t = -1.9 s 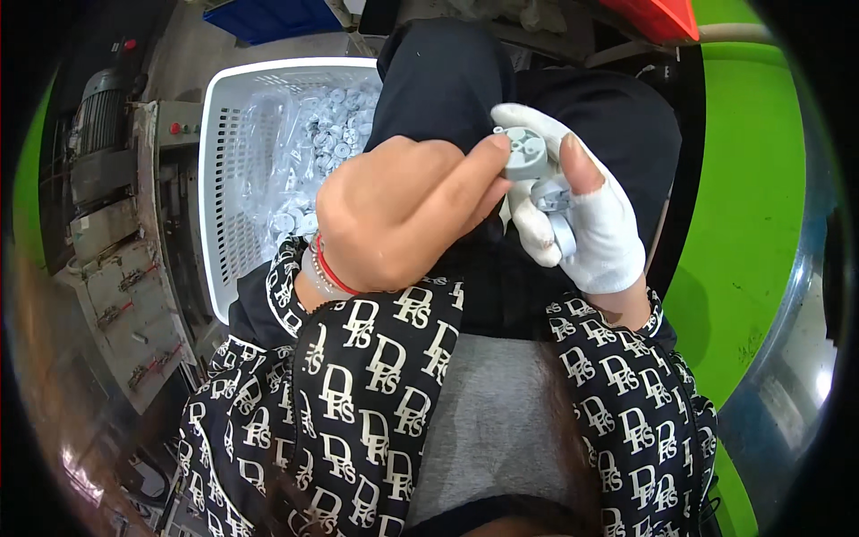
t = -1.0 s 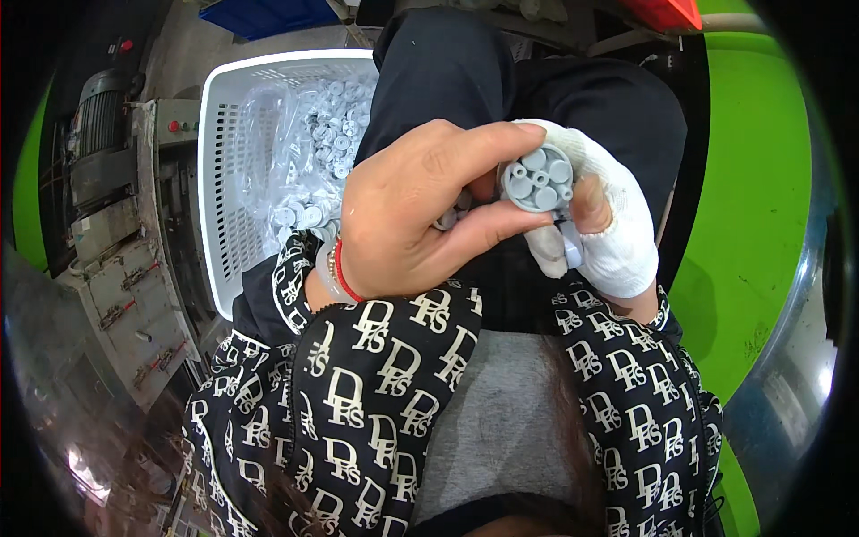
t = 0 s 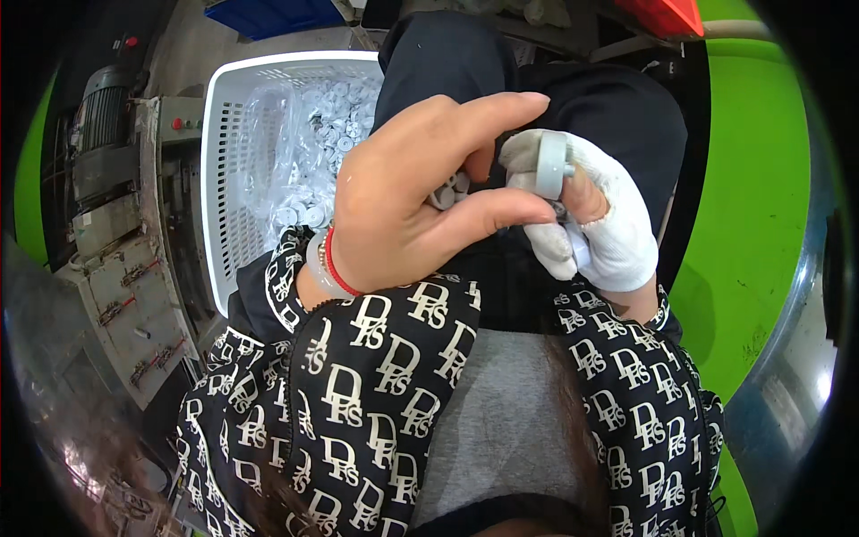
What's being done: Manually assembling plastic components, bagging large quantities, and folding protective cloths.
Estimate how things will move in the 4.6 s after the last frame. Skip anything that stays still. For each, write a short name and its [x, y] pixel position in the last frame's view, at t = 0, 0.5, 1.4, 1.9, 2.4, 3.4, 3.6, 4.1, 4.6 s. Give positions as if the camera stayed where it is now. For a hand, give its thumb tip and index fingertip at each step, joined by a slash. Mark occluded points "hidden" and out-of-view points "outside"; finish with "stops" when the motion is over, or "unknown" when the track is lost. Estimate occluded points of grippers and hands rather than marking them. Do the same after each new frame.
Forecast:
round grey plastic wheel: [553, 165] [479, 100] [308, 134] hidden hidden hidden hidden hidden hidden
small bunch of grey plastic wheels: [450, 191] [435, 174] [309, 191] [260, 176] hidden hidden hidden hidden hidden
handful of grey plastic parts: [570, 235] [567, 203] [472, 181] [342, 152] hidden hidden hidden hidden hidden
left hand: [521, 215]/[528, 110] [413, 70]/[520, 119] [277, 144]/[327, 143] [246, 177]/[253, 163] [271, 183]/[274, 178] [212, 516]/outside [232, 487]/[252, 512] [258, 422]/[278, 398] [362, 409]/[399, 369]
right hand: [582, 159]/[502, 163] [585, 127]/[516, 150] [455, 108]/[420, 138] [338, 125]/[327, 137] [339, 110]/[341, 114] [353, 96]/[351, 103] [351, 97]/[350, 105] [348, 98]/[345, 108] [373, 75]/[357, 88]

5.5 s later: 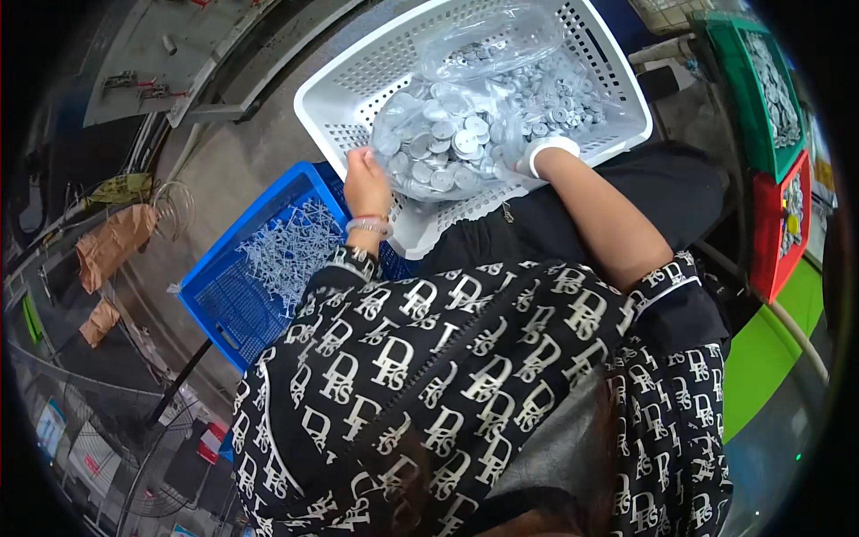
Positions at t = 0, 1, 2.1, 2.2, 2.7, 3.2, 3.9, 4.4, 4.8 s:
white perforated plastic basket: [472, 114] [470, 96] [432, 53] [430, 59] [417, 79] [439, 64] [439, 64] [439, 64] hidden
clear bag of large grey discs: [438, 142] [438, 142] [438, 142] [438, 142] [438, 142] [407, 109] [373, 99] hidden hidden
left hand: [370, 153]/[369, 152] [359, 180]/[331, 173] [331, 153]/[311, 155] [328, 153]/[308, 157] [394, 192]/[355, 204] [390, 165]/[376, 191] [344, 153]/[376, 164] unknown
right hand: [515, 164]/[527, 154] [542, 211]/[543, 206] [646, 189]/[641, 188] [637, 169]/[632, 170] [597, 128]/[588, 132] [477, 65]/[473, 54] [408, 27]/[428, 38] unknown

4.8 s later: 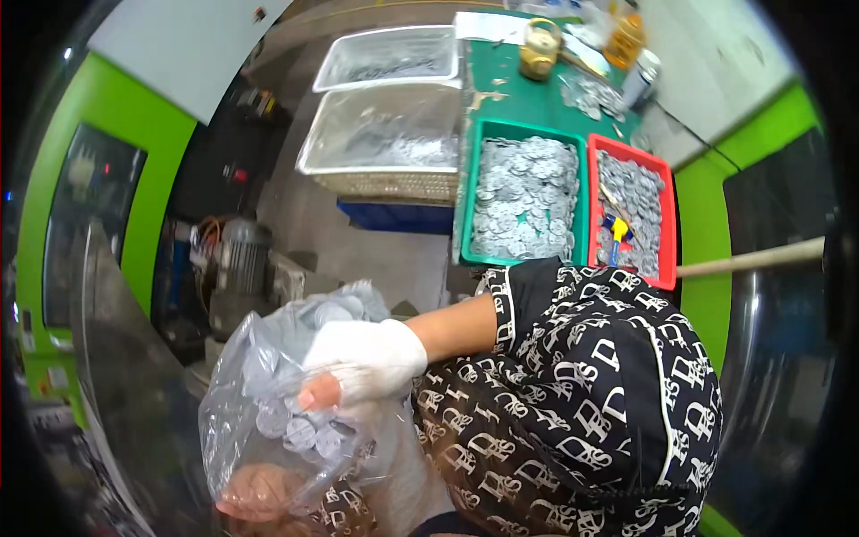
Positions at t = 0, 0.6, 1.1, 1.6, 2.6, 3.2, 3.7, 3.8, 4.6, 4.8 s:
clear bag of large grey discs: [306, 396] [412, 68] outside [516, 44] [517, 82] [546, 79] [552, 98] stops
left hand: [194, 453]/[221, 457] [199, 6]/[196, 55] outside [442, 7]/[432, 19] [505, 57]/[508, 40] [541, 27]/[545, 30] [547, 63]/[555, 53] [544, 62]/[553, 52] [543, 65]/[551, 55] [543, 68]/[549, 60]
right hand: [308, 399]/[357, 403] outside outside [588, 40]/[583, 47] [509, 53]/[512, 52] [551, 28]/[556, 22] [615, 125]/[616, 128] [599, 137]/[602, 140] [602, 145]/[604, 149] [618, 129]/[625, 137]

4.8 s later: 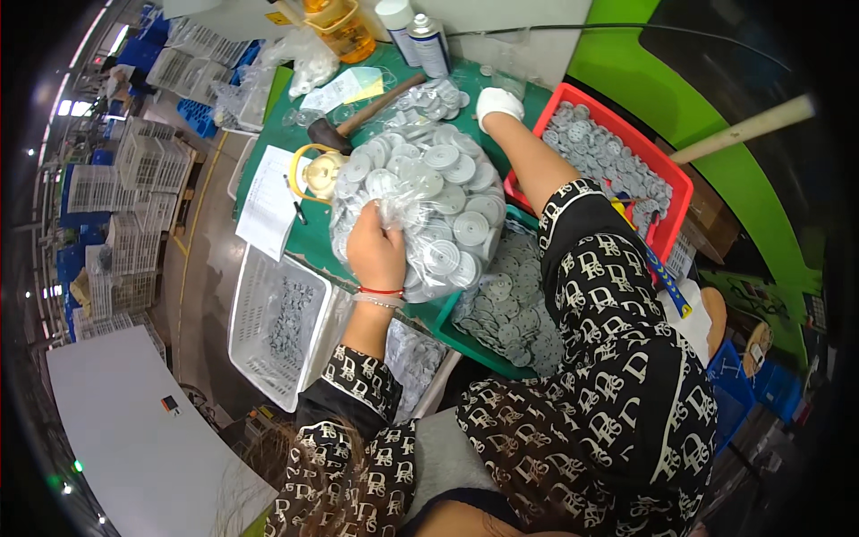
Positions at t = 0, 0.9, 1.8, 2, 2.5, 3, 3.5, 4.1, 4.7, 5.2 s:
left hand: [394, 222]/[381, 203] [364, 361]/[351, 346] [345, 514]/[340, 511] [340, 513]/[336, 511] [295, 489]/[296, 486] [213, 425]/[214, 421] [189, 377]/[190, 375] [163, 257]/[166, 256] [164, 209]/[167, 210] [172, 220]/[175, 221]
right hand: [479, 110]/[489, 102] [378, 218]/[377, 205] [361, 216]/[362, 177] [336, 383]/[323, 377] [287, 445]/[283, 440] [284, 402]/[288, 397] [190, 321]/[190, 316] [204, 255]/[205, 251] [232, 113]/[245, 101] [233, 87]/[234, 88]

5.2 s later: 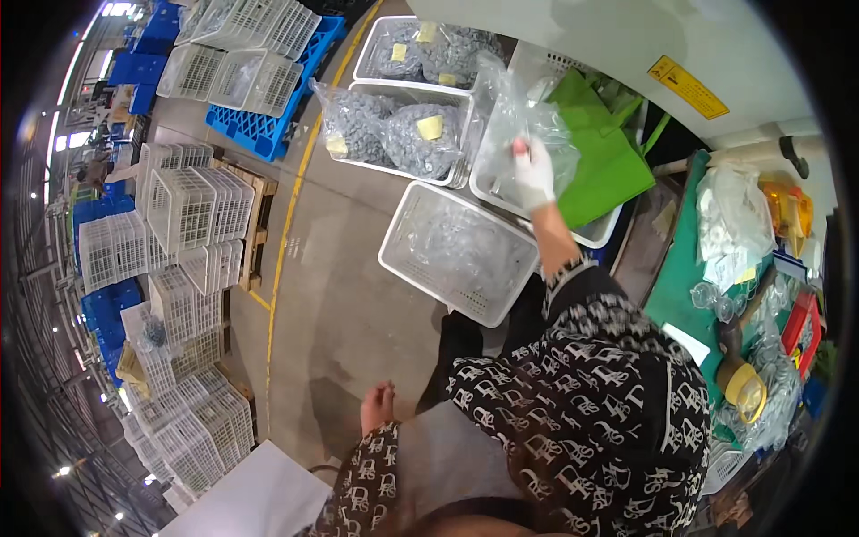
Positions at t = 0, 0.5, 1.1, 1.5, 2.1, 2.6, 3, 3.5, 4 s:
empty clear plastic bag: [526, 134] [425, 293] [468, 457] [493, 524] outside [589, 528] [639, 521] [677, 499] [702, 494]
left hand: [388, 388]/[387, 384] [386, 318]/[389, 304] [441, 496]/[453, 497] outside outside outside [624, 536]/[625, 531] [653, 526]/[653, 514] [717, 502]/[719, 502]
right hand: [514, 146]/[510, 146] [481, 387]/[476, 378] [477, 509]/[483, 505] outside outside outside outside [698, 517]/[692, 523] [718, 506]/[716, 505]

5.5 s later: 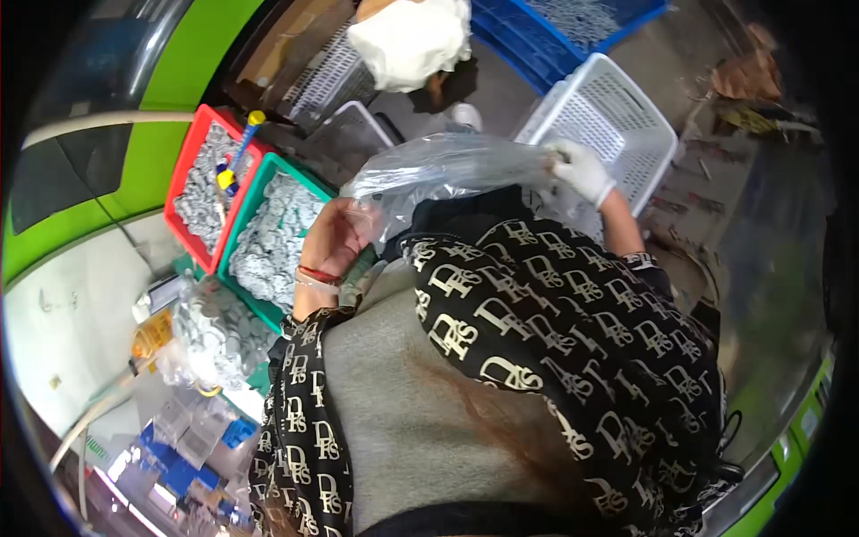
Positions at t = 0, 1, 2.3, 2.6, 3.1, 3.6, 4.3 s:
empty clear plastic bag: [450, 172] [503, 0] [593, 151] [587, 156] [583, 138] [576, 139] [567, 147]
left hand: [346, 202]/[360, 202] outside [632, 107]/[641, 113] [577, 135]/[576, 139] [588, 134]/[591, 141] [576, 142]/[580, 151] [578, 153]/[581, 158]
right hand: [552, 164]/[544, 152] [601, 26]/[595, 38] [599, 190]/[594, 194] [593, 188]/[590, 193] [574, 128]/[572, 130] [565, 142]/[570, 146] [546, 142]/[541, 145]

